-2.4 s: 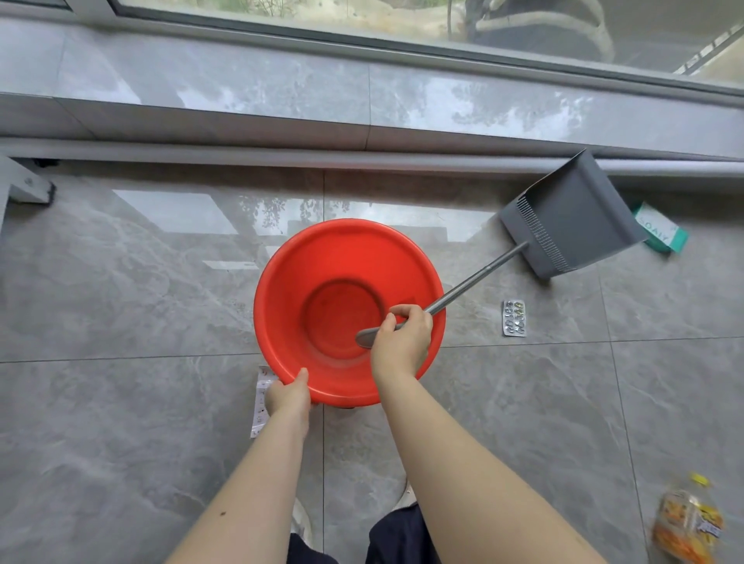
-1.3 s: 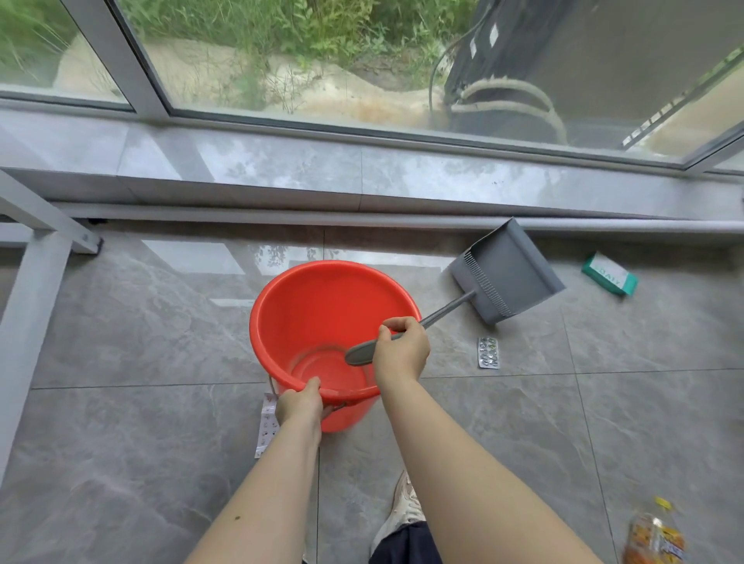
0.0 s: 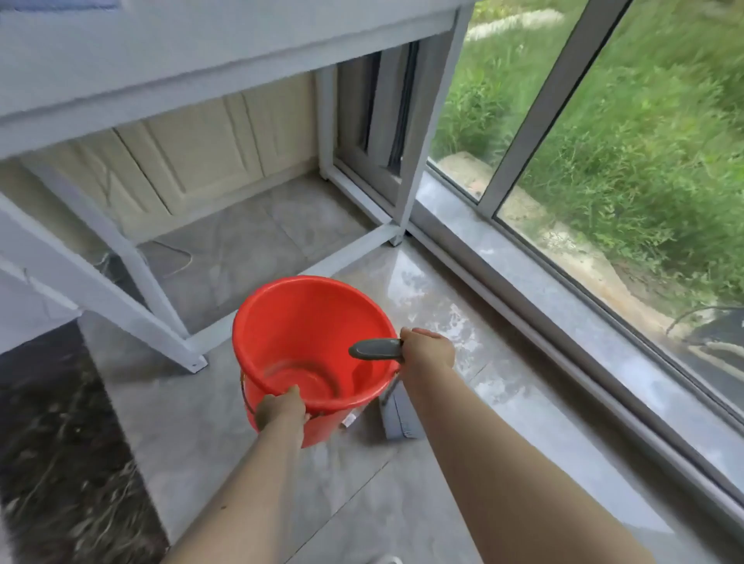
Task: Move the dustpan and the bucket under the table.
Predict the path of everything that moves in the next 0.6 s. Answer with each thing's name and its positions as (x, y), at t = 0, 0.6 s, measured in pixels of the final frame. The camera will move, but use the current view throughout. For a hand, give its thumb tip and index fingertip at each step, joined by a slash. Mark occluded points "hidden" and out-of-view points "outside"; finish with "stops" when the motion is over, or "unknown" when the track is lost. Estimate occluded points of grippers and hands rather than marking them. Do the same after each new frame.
red plastic bucket: (314, 355) (49, 456)
gray long-handled dustpan: (401, 413) (112, 525)
left hand: (296, 387)/(286, 397) (13, 511)/(18, 509)
right hand: (401, 332)/(405, 330) (95, 395)/(76, 404)

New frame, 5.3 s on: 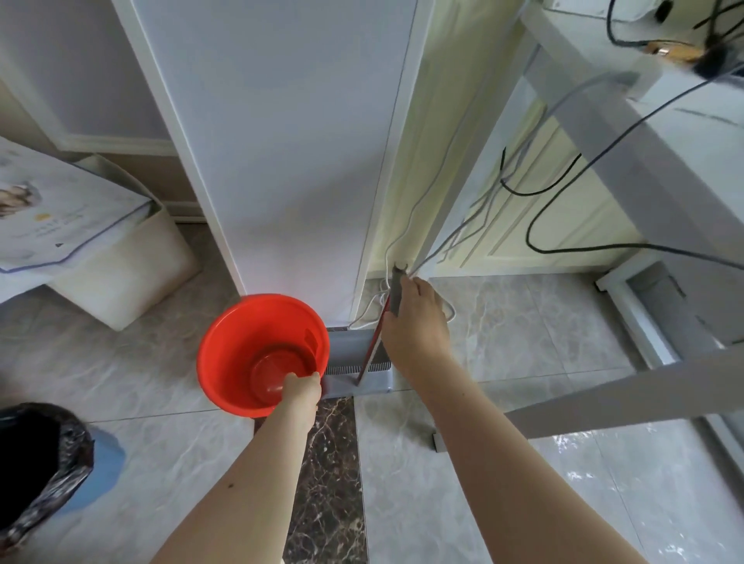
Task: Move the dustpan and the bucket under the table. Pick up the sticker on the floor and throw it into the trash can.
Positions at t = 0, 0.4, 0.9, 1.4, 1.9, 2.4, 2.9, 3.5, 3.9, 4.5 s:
left hand: (317, 374)/(310, 377) (377, 410)/(381, 416) unknown
right hand: (397, 309)/(403, 276) (452, 405)/(455, 370) outside outside outside outside outside outside outside outside

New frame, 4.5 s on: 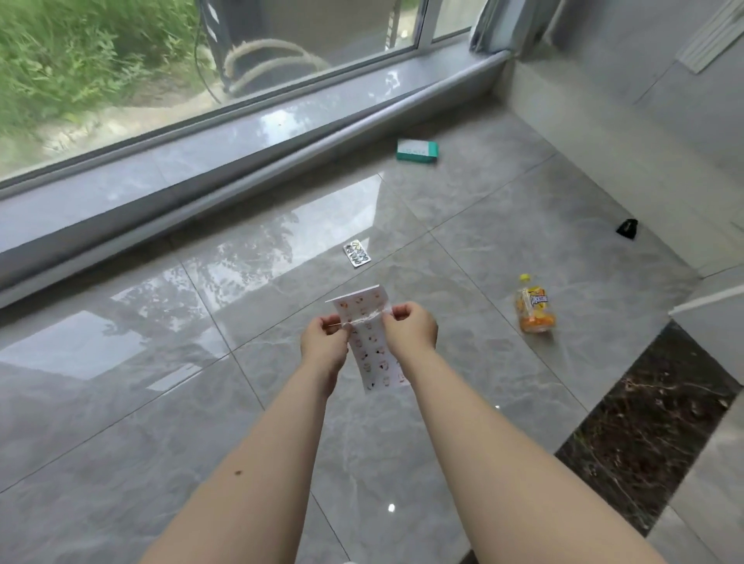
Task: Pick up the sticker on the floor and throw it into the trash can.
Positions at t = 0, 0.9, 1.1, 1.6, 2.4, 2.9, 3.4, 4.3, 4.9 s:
white patterned sticker sheet: (370, 338) (368, 202) (370, 191) (373, 209) (362, 261) (366, 246) (391, 161) (348, 3) (94, 140)
silver pill blister pack: (357, 252) (357, 252) (357, 252) (357, 252) (350, 249) (353, 240) (373, 158) (314, 22) (70, 198)
left hand: (347, 323)/(343, 318) (353, 196)/(348, 189) (354, 186)/(350, 180) (352, 207)/(351, 206) (352, 251)/(345, 245) (351, 236)/(350, 237) (370, 147)/(368, 148) outside (50, 167)/(37, 182)
right hand: (390, 307)/(387, 314) (386, 185)/(382, 184) (387, 174)/(382, 173) (384, 203)/(379, 203) (369, 258)/(367, 257) (373, 244)/(370, 245) (398, 164)/(396, 161) (359, 4)/(359, 4) (111, 137)/(109, 137)

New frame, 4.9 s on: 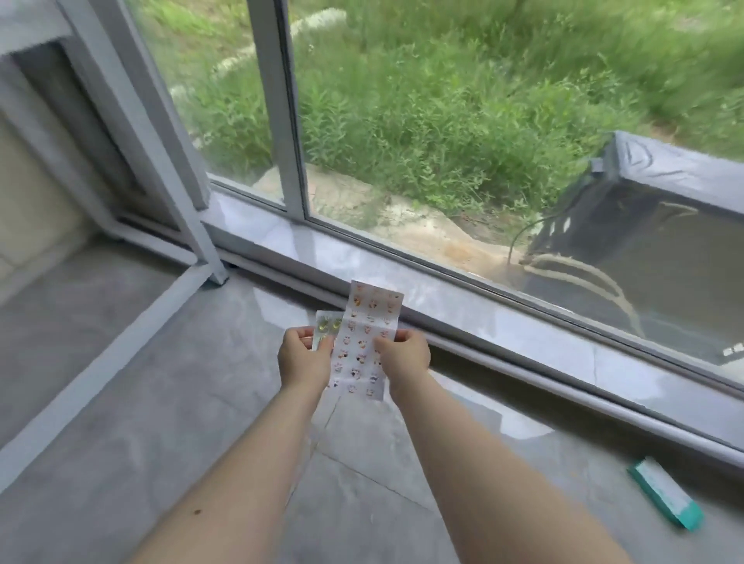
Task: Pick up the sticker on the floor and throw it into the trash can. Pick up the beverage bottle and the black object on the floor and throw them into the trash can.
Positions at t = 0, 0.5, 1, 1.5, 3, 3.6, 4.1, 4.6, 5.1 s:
white patterned sticker sheet: (365, 340) outside outside hidden hidden hidden hidden hidden hidden
silver pill blister pack: (327, 328) outside outside hidden outside outside outside hidden hidden
left hand: (327, 331)/(314, 329) outside unknown
right hand: (378, 342)/(378, 338) outside outside unknown

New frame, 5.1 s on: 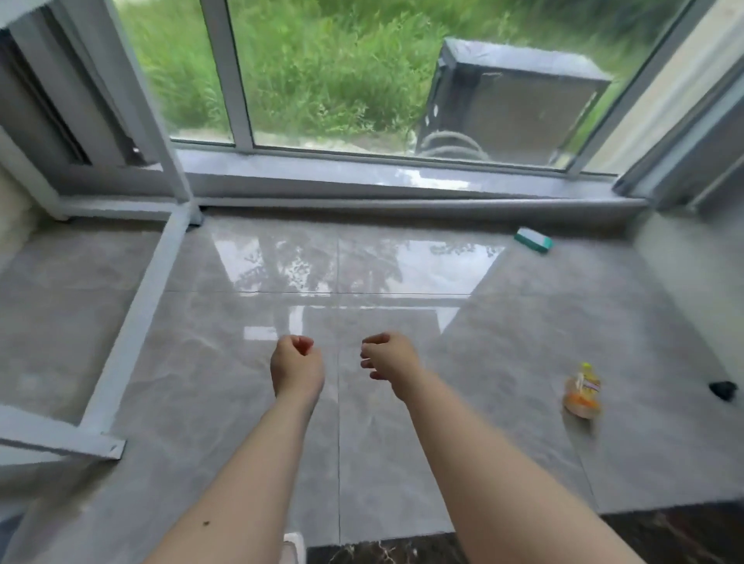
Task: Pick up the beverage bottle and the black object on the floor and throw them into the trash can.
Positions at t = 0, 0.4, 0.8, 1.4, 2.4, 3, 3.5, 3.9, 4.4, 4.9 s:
yellow-labeled beverage bottle: (582, 392) (582, 392) (582, 392) (582, 392) (582, 392) (587, 391) (671, 371) outside outside (733, 357)
left hand: (307, 350)/(309, 344) (419, 302)/(424, 298) (538, 314)/(541, 310) (669, 331)/(661, 328) (609, 373)/(599, 368) (594, 384)/(585, 391) (682, 366)/(661, 366) outside outside outside/(720, 355)
right hand: (369, 351)/(360, 345) (479, 325)/(476, 317) (602, 353)/(603, 344) (718, 365)/(725, 356) (627, 384)/(623, 384) (600, 391)/(598, 400) (689, 374)/(678, 381) outside outside outside

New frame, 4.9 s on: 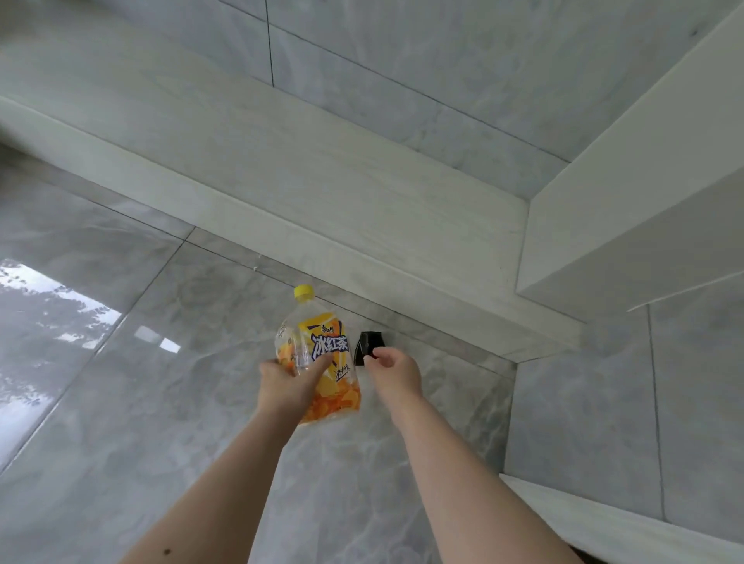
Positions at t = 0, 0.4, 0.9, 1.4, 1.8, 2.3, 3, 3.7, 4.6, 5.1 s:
yellow-labeled beverage bottle: (319, 361) (325, 343) (320, 341) (295, 346) (203, 285) hidden hidden hidden hidden hidden
small black object: (369, 345) (368, 346) (355, 353) (344, 349) (319, 279) hidden hidden hidden hidden hidden
left hand: (334, 354)/(303, 364) (337, 340)/(304, 345) (328, 338)/(299, 342) (300, 337)/(269, 349) (208, 265)/(165, 302) unknown
right hand: (366, 357)/(370, 349) (358, 338)/(384, 322) (348, 342)/(359, 343) (331, 334)/(347, 337) (293, 249)/(327, 257) unknown

